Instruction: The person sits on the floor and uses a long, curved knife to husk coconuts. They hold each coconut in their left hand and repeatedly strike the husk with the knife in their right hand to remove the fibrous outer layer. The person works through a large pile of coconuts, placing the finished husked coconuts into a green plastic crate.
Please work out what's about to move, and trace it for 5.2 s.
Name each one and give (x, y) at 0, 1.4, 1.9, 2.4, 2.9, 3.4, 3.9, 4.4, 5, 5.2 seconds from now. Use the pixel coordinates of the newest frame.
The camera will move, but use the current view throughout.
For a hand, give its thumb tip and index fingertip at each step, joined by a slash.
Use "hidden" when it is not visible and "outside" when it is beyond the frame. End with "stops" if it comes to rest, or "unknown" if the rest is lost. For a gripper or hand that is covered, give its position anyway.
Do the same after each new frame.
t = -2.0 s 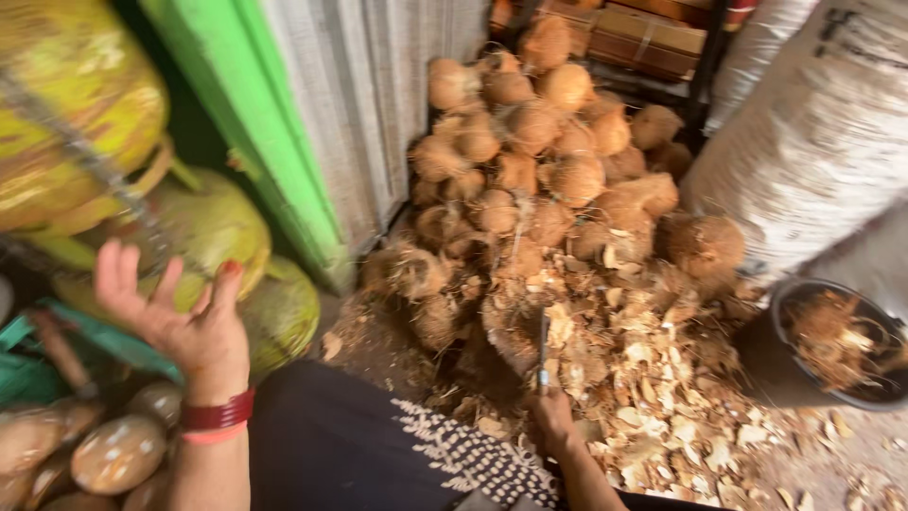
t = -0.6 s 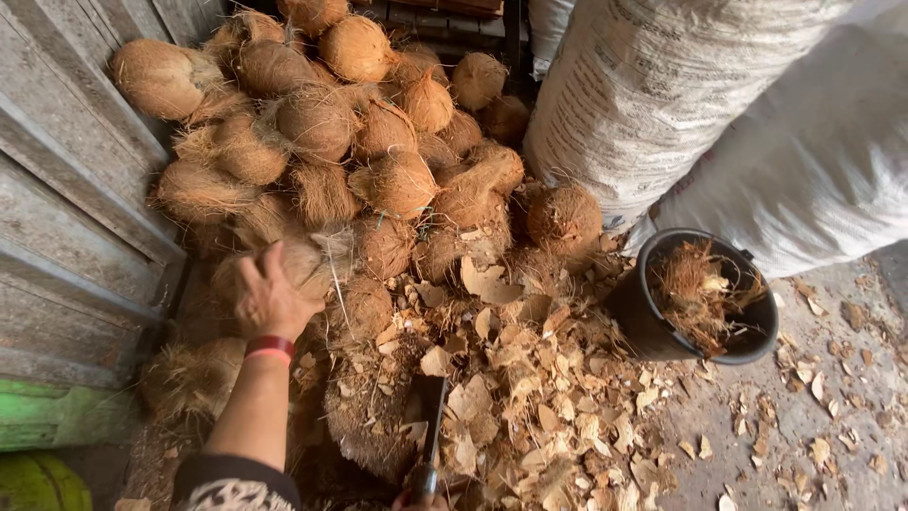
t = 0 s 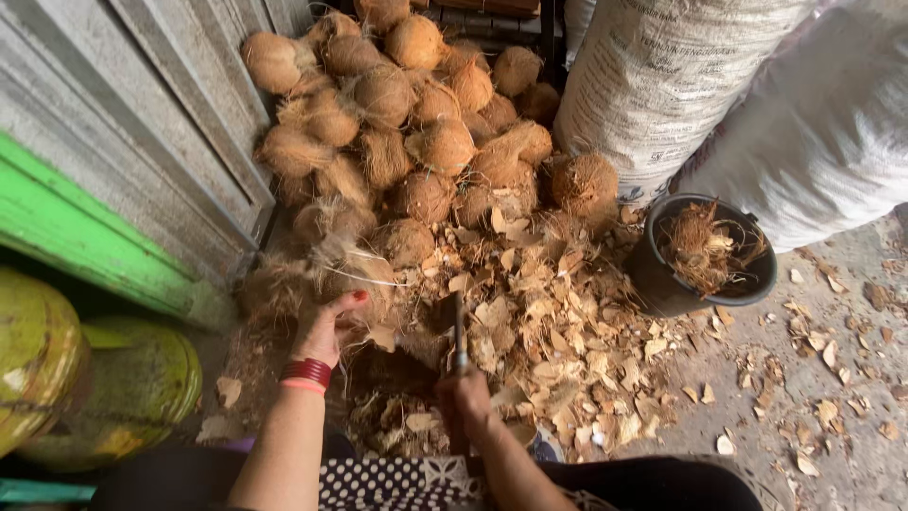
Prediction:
long knife: (460, 338) (463, 301) (451, 327) (453, 352) (437, 345) (455, 334) (421, 333) (458, 333) (442, 351) (440, 330)
brown coconut with a white string: (357, 288) (392, 333) (395, 321) (388, 323) (396, 331) (393, 338) (379, 328) (377, 327) (393, 333) (400, 338)
left hand: (357, 297)/(323, 267) (415, 360)/(386, 301) (415, 332)/(366, 301) (413, 341)/(374, 300) (413, 360)/(389, 300) (376, 320)/(370, 320) (391, 323)/(355, 309) (374, 317)/(343, 313) (413, 371)/(385, 306) (421, 381)/(393, 300)
right hand: (444, 387)/(439, 390) (450, 381)/(458, 383) (453, 388)/(453, 381) (452, 405)/(451, 401) (442, 403)/(445, 400) (454, 388)/(453, 380) (432, 403)/(434, 393) (455, 388)/(456, 385) (448, 409)/(440, 407) (448, 403)/(446, 396)

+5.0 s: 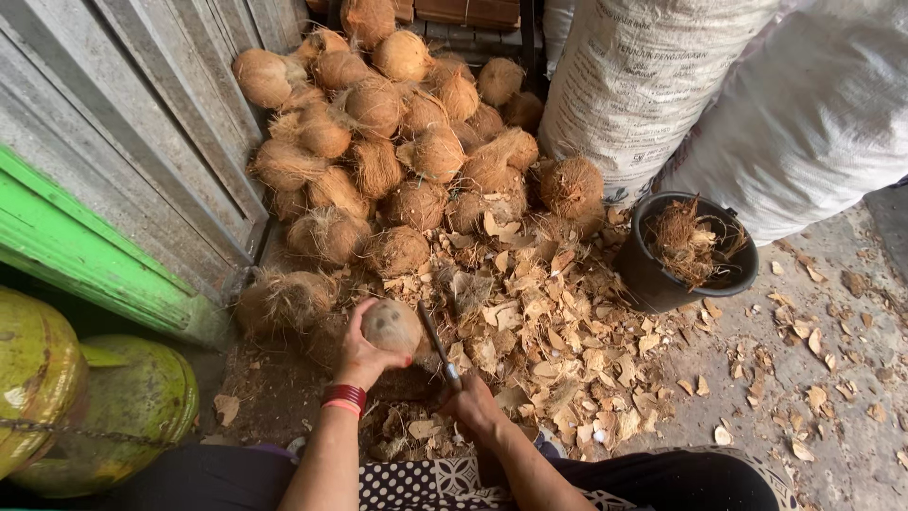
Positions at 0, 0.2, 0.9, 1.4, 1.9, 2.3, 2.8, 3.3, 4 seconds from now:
long knife: (438, 348) (436, 326) (442, 345) (420, 345) (427, 350) (424, 330) (399, 331) (390, 331) (436, 344)
left hand: (410, 368)/(380, 305) (419, 377)/(388, 298) (407, 367)/(378, 301) (403, 361)/(382, 298) (398, 360)/(379, 296) (403, 358)/(383, 295) (399, 353)/(379, 300) (404, 355)/(381, 298) (396, 351)/(380, 294)
right hand: (446, 404)/(438, 403) (446, 398)/(444, 391) (433, 395)/(443, 396) (434, 401)/(425, 396) (440, 396)/(433, 395) (439, 396)/(436, 396) (423, 403)/(422, 397) (420, 405)/(416, 400) (435, 386)/(433, 384)

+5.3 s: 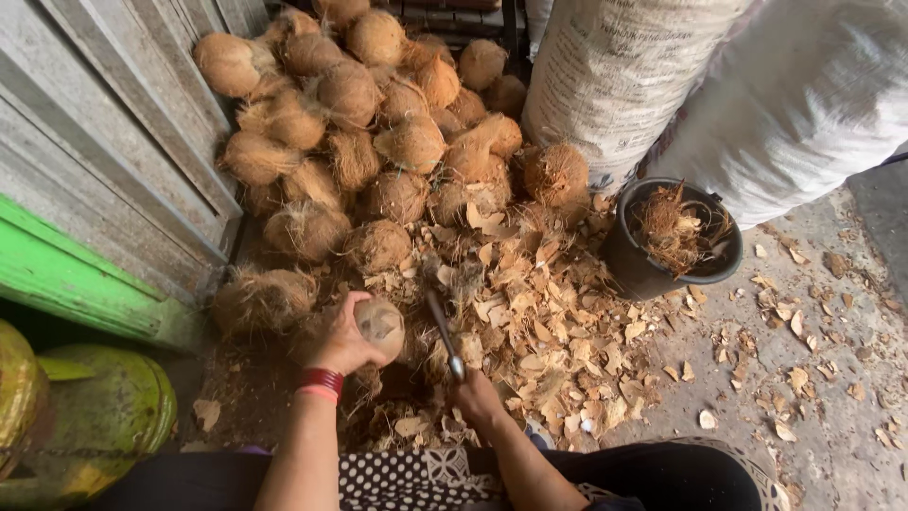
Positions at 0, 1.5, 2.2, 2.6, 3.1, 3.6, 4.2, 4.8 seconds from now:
long knife: (444, 336) (406, 336) (427, 321) (419, 329) (427, 299) (423, 331) (435, 331) (429, 321)
brown coconut with a white string: (376, 329) (373, 327) (374, 324) (377, 330) (395, 331) (389, 323) (387, 325) (380, 331)
left hand: (388, 358)/(369, 294) (393, 357)/(373, 300) (394, 360)/(373, 300) (391, 365)/(371, 302) (411, 361)/(389, 299) (411, 357)/(385, 292) (407, 352)/(386, 292) (397, 352)/(383, 296)
right hand: (454, 380)/(452, 384) (417, 392)/(413, 387) (422, 390)/(423, 385) (418, 404)/(422, 391) (437, 381)/(437, 375) (428, 395)/(426, 386) (441, 387)/(434, 387) (431, 386)/(433, 381)

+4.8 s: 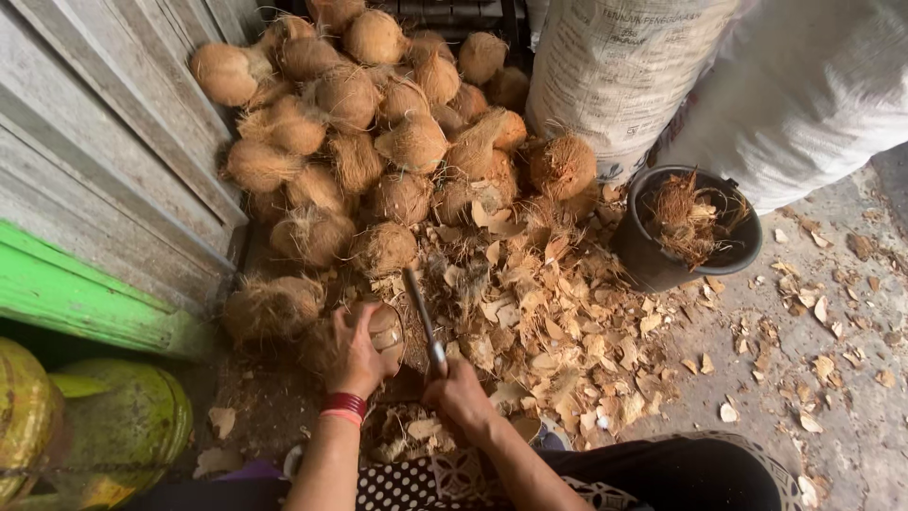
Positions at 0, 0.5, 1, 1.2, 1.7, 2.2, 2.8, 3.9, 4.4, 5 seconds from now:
long knife: (426, 322) (420, 332) (409, 341) (384, 347) (424, 339) (431, 307) (397, 304) (420, 330) (414, 333) (407, 332)
brown coconut with a white string: (376, 334) (373, 337) (367, 336) (349, 341) (373, 332) (360, 333) (374, 338) (380, 331) (379, 332) (369, 327)
left hand: (394, 354)/(378, 299) (390, 355)/(378, 302) (389, 369)/(366, 314) (386, 367)/(334, 315) (395, 364)/(368, 307) (386, 346)/(330, 310) (398, 362)/(367, 309) (396, 360)/(378, 306) (392, 359)/(363, 303) (389, 360)/(365, 309)
right hand: (430, 388)/(432, 382) (422, 400)/(427, 396) (423, 406)/(420, 398) (415, 406)/(407, 397) (430, 393)/(421, 394) (437, 374)/(431, 366) (426, 382)/(420, 369) (430, 395)/(429, 386) (436, 385)/(429, 380) (430, 388)/(426, 390)

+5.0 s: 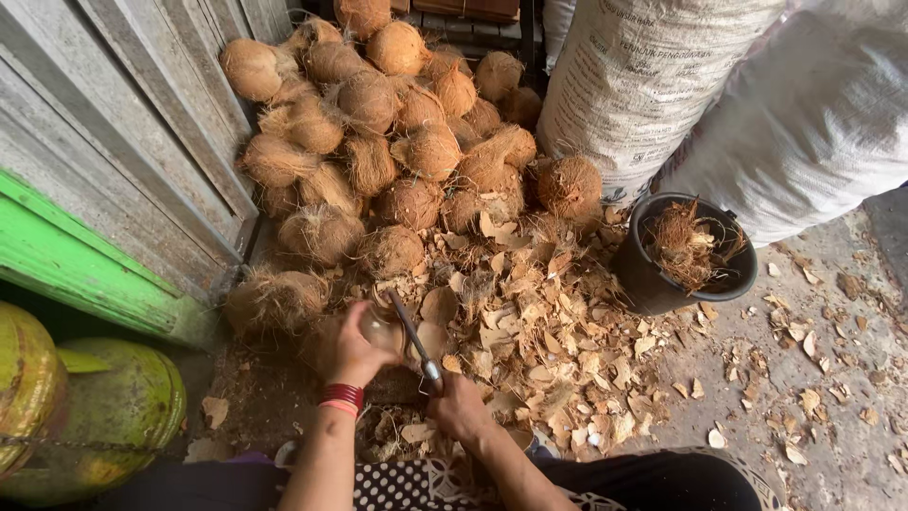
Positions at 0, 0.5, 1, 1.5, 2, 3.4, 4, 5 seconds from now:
long knife: (414, 338) (457, 335) (418, 336) (446, 299) (427, 349) (435, 327) (244, 439) outside
brown coconut with a white string: (377, 331) (371, 336) (385, 334) (401, 324) (389, 330) (192, 323) outside outside
left hand: (395, 364)/(374, 312) (397, 367)/(364, 317) (417, 355)/(376, 300) (414, 360)/(392, 303) (413, 360)/(384, 295) (105, 358)/(188, 303) outside outside
right hand: (434, 394)/(429, 396) (453, 397)/(451, 400) (434, 388)/(430, 375) (448, 380)/(452, 383) (428, 413)/(431, 401) (449, 379)/(448, 380) outside outside

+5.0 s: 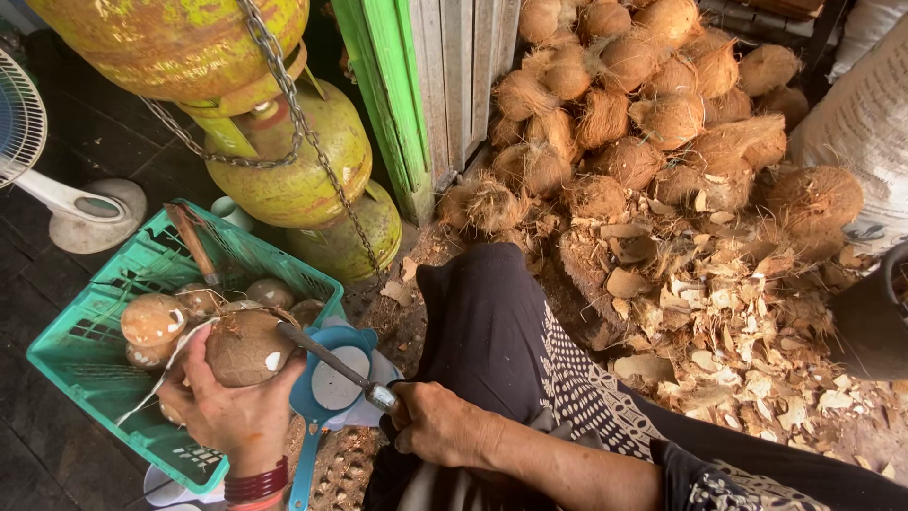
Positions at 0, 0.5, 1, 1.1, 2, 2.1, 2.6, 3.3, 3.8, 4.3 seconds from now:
long knife: (335, 365) (336, 375) (336, 374) (333, 370) (337, 365) (331, 363) (328, 337) (355, 342) stops
brown coconut with a white string: (248, 349) (244, 352) (223, 345) (218, 342) (219, 337) (211, 336) (204, 327) (248, 322) stops
left hand: (301, 358)/(205, 327) (289, 372)/(212, 331) (281, 367)/(185, 337) (279, 365)/(179, 334) (282, 357)/(178, 326) (278, 359)/(170, 329) (272, 346)/(155, 320) (305, 347)/(206, 316) (303, 346)/(202, 317) (307, 335)/(206, 308)
right hand: (405, 441)/(403, 427) (417, 424)/(407, 411) (424, 411)/(413, 395) (422, 411)/(411, 393) (421, 414)/(412, 395) (420, 410)/(411, 394) (430, 386)/(424, 372) (441, 386)/(438, 380) (442, 396)/(436, 388) (445, 400)/(447, 394)

